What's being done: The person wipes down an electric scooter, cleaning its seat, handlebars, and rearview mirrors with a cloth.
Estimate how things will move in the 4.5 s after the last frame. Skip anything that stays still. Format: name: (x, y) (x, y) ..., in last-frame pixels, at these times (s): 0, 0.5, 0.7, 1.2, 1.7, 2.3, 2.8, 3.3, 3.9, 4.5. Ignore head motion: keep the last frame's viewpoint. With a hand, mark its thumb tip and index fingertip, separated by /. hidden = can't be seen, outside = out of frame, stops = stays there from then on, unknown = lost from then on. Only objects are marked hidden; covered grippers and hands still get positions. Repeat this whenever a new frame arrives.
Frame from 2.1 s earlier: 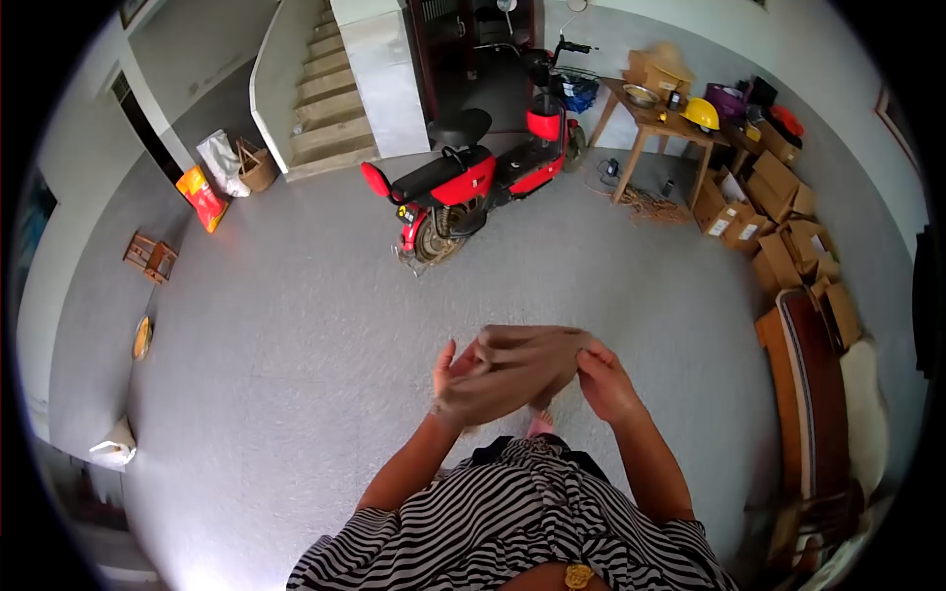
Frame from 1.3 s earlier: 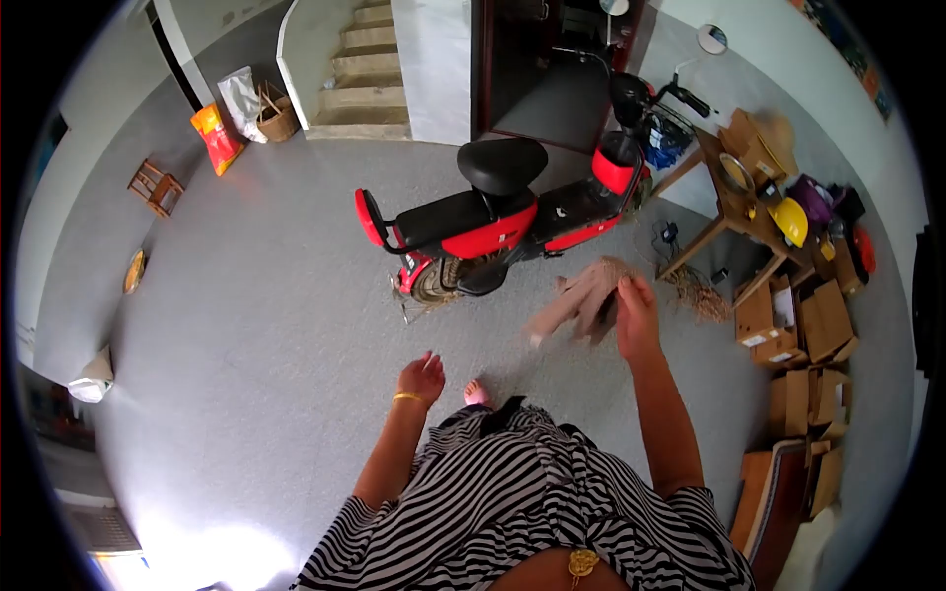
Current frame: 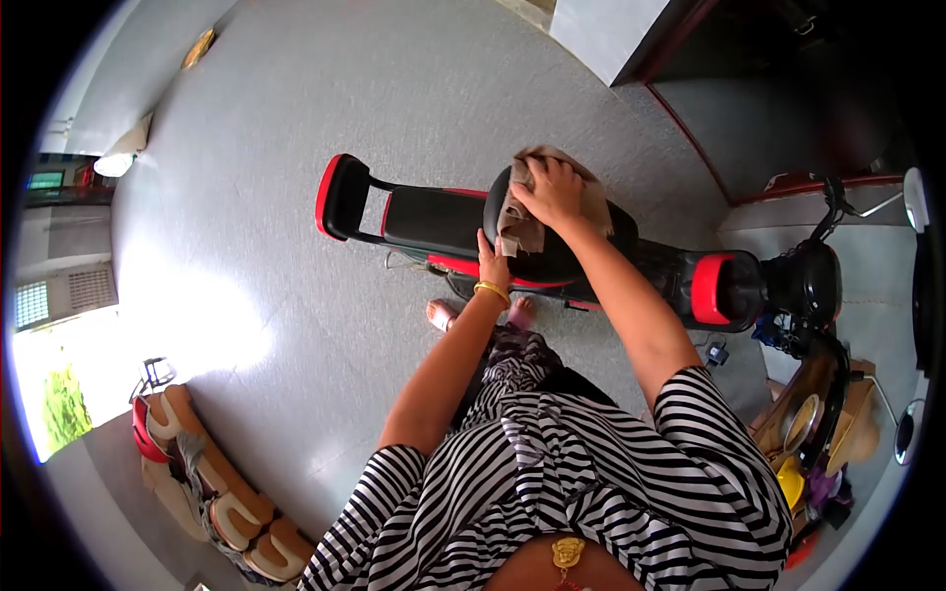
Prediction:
brown cleaning cloth: (544, 201) (559, 225) (592, 228) (528, 182) (513, 219) (591, 211) (583, 271) (515, 227) (546, 244) (498, 227)
left hand: (497, 239)/(481, 231) (522, 276)/(485, 251) (528, 270)/(489, 253) (530, 271)/(488, 251) (518, 271)/(498, 258) (526, 268)/(496, 256) (484, 257)/(497, 256) (463, 259)/(498, 258) (515, 272)/(518, 270) (469, 279)/(498, 279)
right hand: (516, 188)/(529, 159) (547, 249)/(546, 221) (591, 214)/(597, 193) (487, 199)/(487, 184) (487, 247)/(479, 220) (604, 187)/(607, 187) (572, 290)/(573, 268) (483, 248)/(479, 229) (548, 231)/(552, 202) (491, 266)/(498, 259)

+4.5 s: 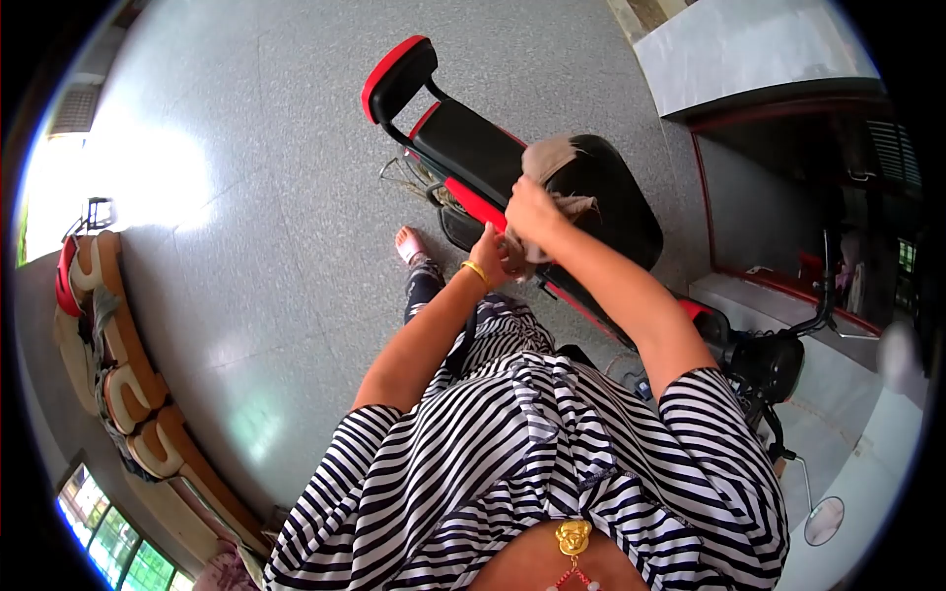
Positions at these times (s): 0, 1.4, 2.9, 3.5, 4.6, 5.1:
brown cleaning cloth: (544, 185) (586, 156) (503, 217) (456, 123) (443, 130) (485, 197)
left hand: (488, 221)/(512, 233) (552, 209)/(522, 180) (501, 207)/(503, 186) (484, 141)/(483, 109) (457, 155)/(441, 128) (511, 216)/(489, 202)
right hand: (520, 218)/(527, 214) (578, 128)/(582, 127) (598, 200)/(603, 186) (620, 208)/(641, 186) stops

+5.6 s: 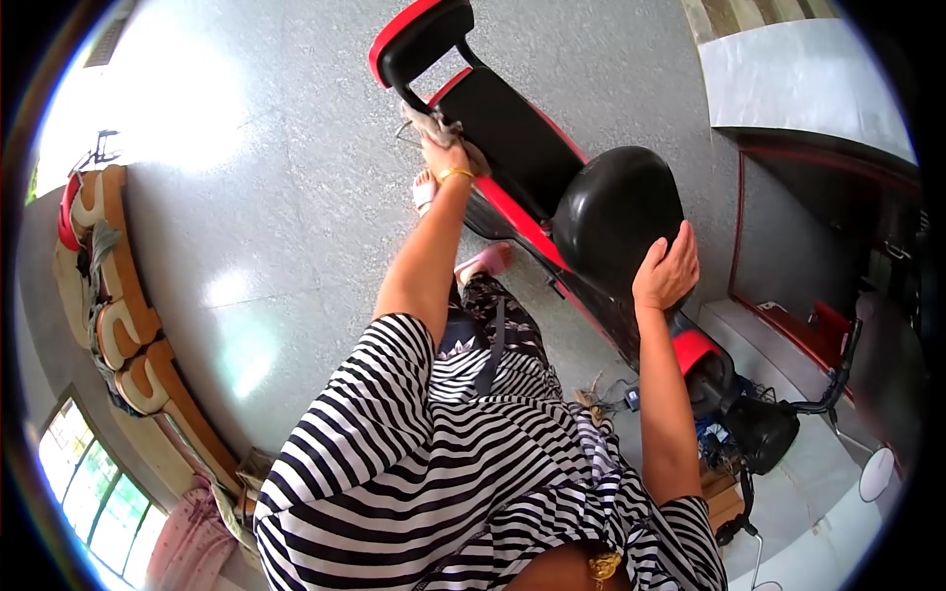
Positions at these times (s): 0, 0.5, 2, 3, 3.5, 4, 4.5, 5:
brown cleaning cloth: (440, 136) (542, 236) (464, 24) (518, 7) (415, 73) (481, 5) (411, 55) (504, 56)
left hand: (454, 135)/(435, 136) (542, 220)/(545, 221) (483, 15)/(481, 29) (497, 23)/(500, 21) (414, 104)/(416, 92) (459, 14)/(466, 7) (404, 94)/(417, 74) (492, 41)/(497, 34)

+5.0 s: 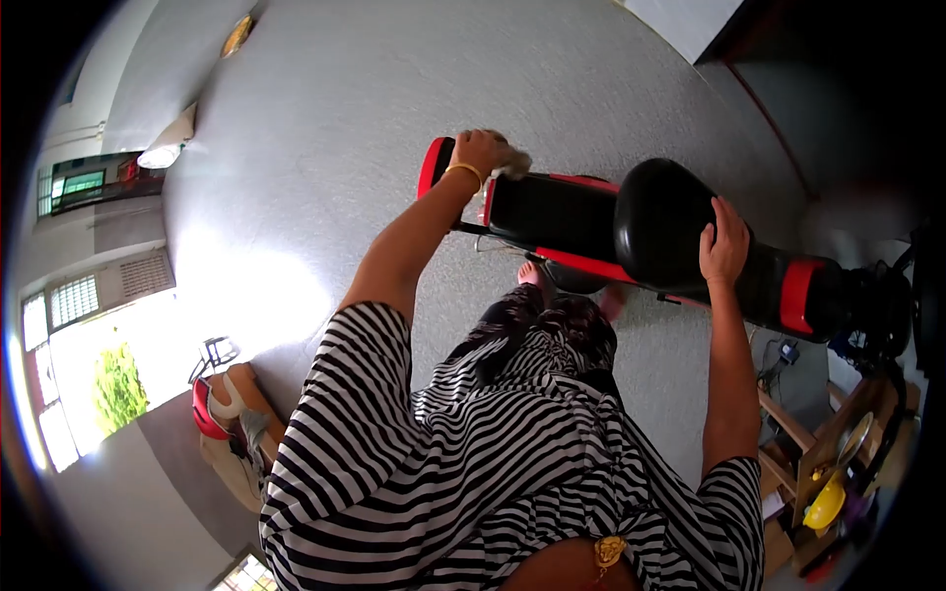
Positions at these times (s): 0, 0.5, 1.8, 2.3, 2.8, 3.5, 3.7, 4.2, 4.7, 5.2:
brown cleaning cloth: (507, 158) (501, 163) (693, 250) (750, 244) (665, 169) (672, 261) (630, 277) (694, 288) (649, 207) (733, 187)
left hand: (491, 154)/(490, 145) (520, 170)/(519, 167) (708, 295)/(707, 283) (702, 287)/(707, 239) (657, 307)/(673, 256) (536, 440)/(529, 431) (556, 457)/(551, 450) (523, 444)/(518, 433) (533, 459)/(529, 448) (514, 456)/(510, 445)
right hand: (711, 224)/(717, 198) (714, 225)/(718, 198) (732, 263)/(741, 241) (763, 216)/(773, 201) (631, 150)/(629, 135) (681, 308)/(679, 306) (638, 297)/(629, 292) (713, 304)/(708, 300) (645, 196)/(633, 181) (738, 203)/(744, 187)

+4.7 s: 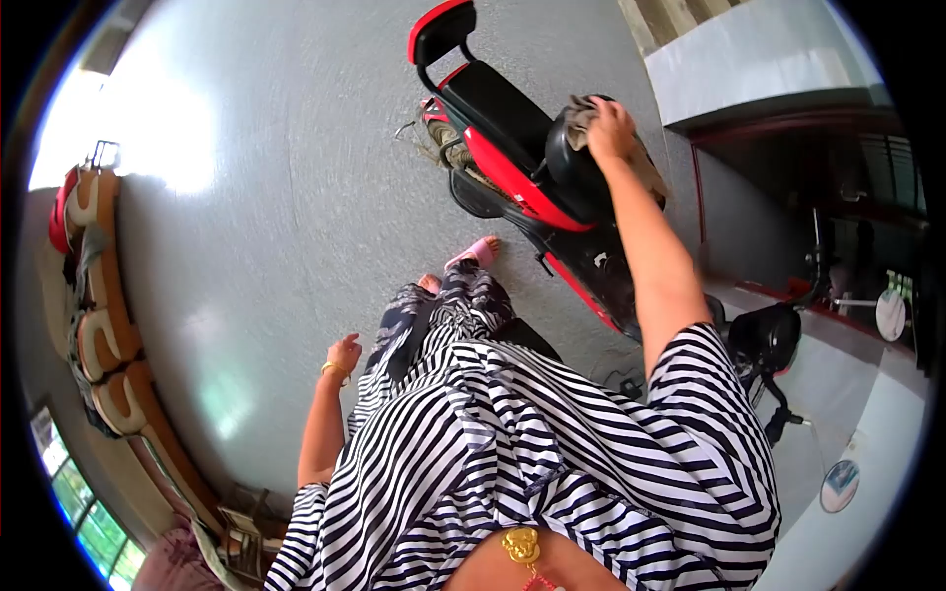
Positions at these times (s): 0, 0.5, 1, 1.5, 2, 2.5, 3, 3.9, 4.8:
brown cleaning cloth: (594, 127) (662, 167) (555, 216) (579, 228) (548, 221) (544, 225) (449, 119) (426, 119) (624, 252)
left hand: (358, 347)/(357, 336) (339, 335)/(338, 322) (325, 340)/(327, 326) (309, 397)/(309, 385) (312, 382)/(311, 371) (321, 388)/(323, 379) (331, 420)/(329, 409) (360, 428)/(357, 417) (374, 284)/(379, 272)
right hand: (595, 117)/(592, 102) (662, 179)/(670, 174) (592, 216)/(578, 207) (572, 213)/(587, 229) (549, 225)/(561, 215) (577, 224)/(568, 209) (471, 124)/(466, 114) (441, 122)/(437, 113) (652, 263)/(642, 246)

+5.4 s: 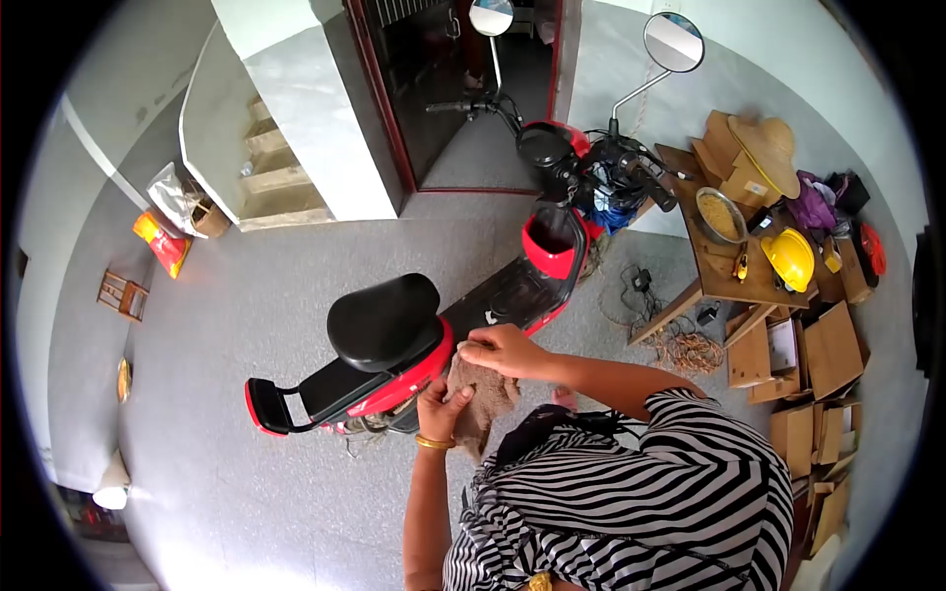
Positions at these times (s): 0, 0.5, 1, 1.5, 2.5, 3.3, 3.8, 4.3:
brown cleaning cloth: (482, 396) (596, 272) (727, 104) (659, 162) (625, 166) (624, 145) (618, 182) (690, 217)
left hand: (467, 389)/(459, 376) (581, 278)/(563, 256) (639, 168)/(627, 169) (634, 174)/(630, 175) (636, 174)/(632, 174) (617, 186)/(634, 181) (613, 200)/(625, 189) (621, 187)/(636, 184)
right hand: (463, 355)/(469, 354) (630, 277)/(594, 249) (728, 115)/(728, 96) (672, 165)/(652, 149) (622, 150)/(609, 156) (631, 136)/(620, 122) (625, 184)/(612, 177) (700, 210)/(686, 208)

